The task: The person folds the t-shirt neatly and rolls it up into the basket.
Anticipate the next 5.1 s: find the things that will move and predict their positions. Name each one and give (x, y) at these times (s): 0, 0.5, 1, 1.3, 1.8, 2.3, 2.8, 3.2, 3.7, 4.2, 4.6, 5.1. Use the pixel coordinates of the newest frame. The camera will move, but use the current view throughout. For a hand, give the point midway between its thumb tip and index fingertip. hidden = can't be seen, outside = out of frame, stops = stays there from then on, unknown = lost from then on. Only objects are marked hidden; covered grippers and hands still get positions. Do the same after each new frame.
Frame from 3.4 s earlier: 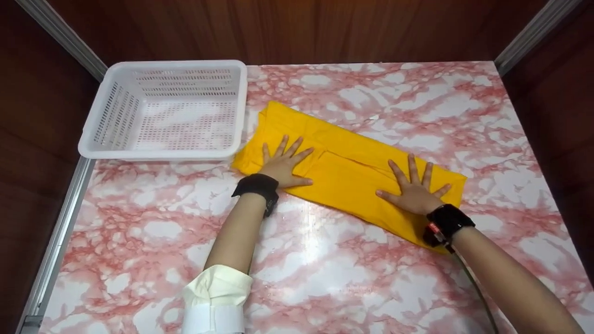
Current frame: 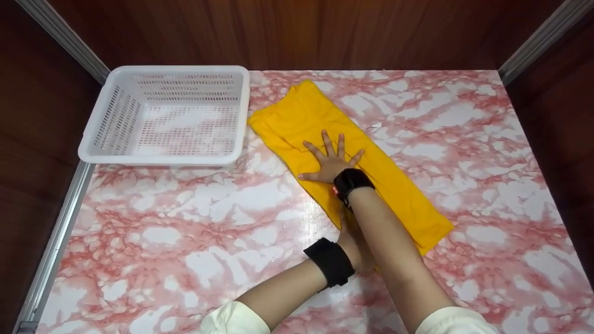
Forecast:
yellow t-shirt: (347, 173) (347, 170) (344, 168) (342, 165) (342, 165) (340, 164) (337, 165) (337, 164) (338, 161) stops
right hand: (306, 157) (306, 151) (307, 145) (307, 141) (308, 138) (314, 139) (327, 177) (325, 184) (321, 179) (315, 170) (313, 165) (324, 166)

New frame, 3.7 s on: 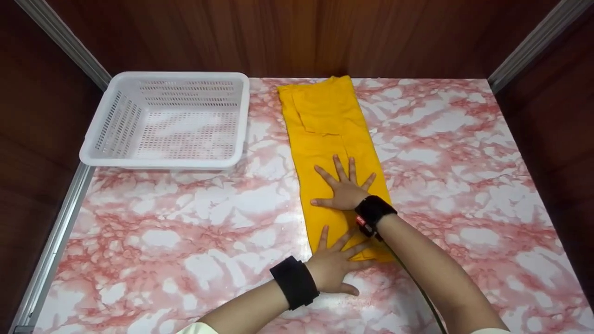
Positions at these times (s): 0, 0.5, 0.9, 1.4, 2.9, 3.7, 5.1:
yellow t-shirt: (335, 165) (334, 164) (333, 161) (332, 161) (333, 162) (333, 148) (331, 141)
left hand: (373, 276) (355, 270) (347, 266) (348, 259) (304, 235) (309, 200) unknown
right hand: (319, 182) (313, 173) (311, 169) (322, 170) (365, 233) (378, 199) (346, 186)

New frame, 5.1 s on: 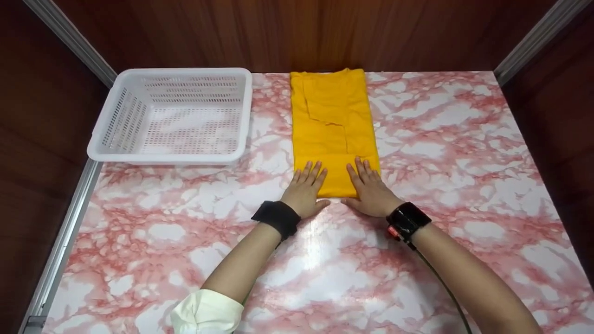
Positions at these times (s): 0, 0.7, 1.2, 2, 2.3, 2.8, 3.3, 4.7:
yellow t-shirt: (334, 135) (334, 133) (334, 133) (333, 148) (332, 157) (333, 169) (332, 178) (332, 162)
right hand: (349, 180) (355, 174) (359, 172) (357, 189) (359, 199) (360, 216) (360, 228) (367, 155)

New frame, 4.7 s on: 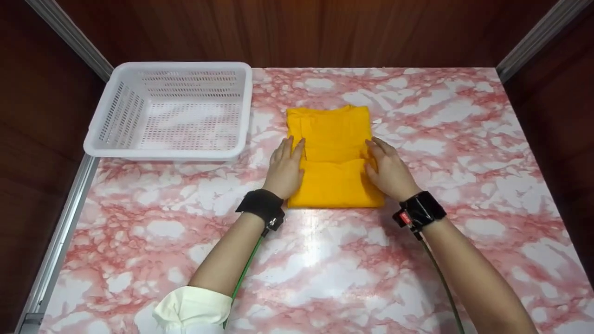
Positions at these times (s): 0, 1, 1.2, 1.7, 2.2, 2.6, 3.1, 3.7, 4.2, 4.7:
yellow t-shirt: (333, 159) (332, 157) (332, 156) (331, 155) (331, 158) (330, 167) (331, 183) (333, 197) (334, 202) (336, 197)
left hand: (310, 152) (326, 187) (326, 185) (321, 183) (316, 184) (317, 196) (316, 217) (309, 236) (308, 222) (308, 188)
right hand: (368, 151) (344, 185) (346, 185) (352, 181) (354, 186) (354, 195) (356, 212) (365, 230) (372, 223) (369, 185)

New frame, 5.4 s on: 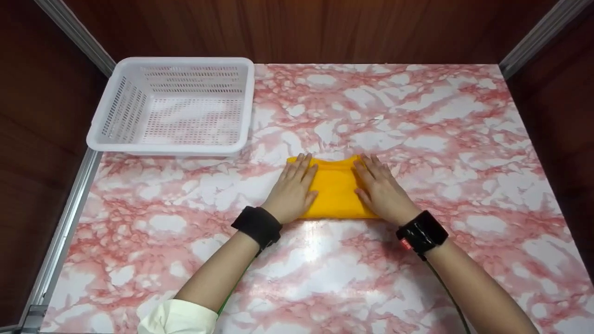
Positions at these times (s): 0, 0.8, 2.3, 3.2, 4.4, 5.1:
yellow t-shirt: (334, 189) (334, 187) (336, 191) (330, 176) (313, 162) (215, 104)
left hand: (321, 175) (324, 195) (302, 188) (291, 163) (278, 144) (179, 89)
right hand: (358, 175) (352, 194) (375, 184) (375, 155) (356, 140) (270, 86)

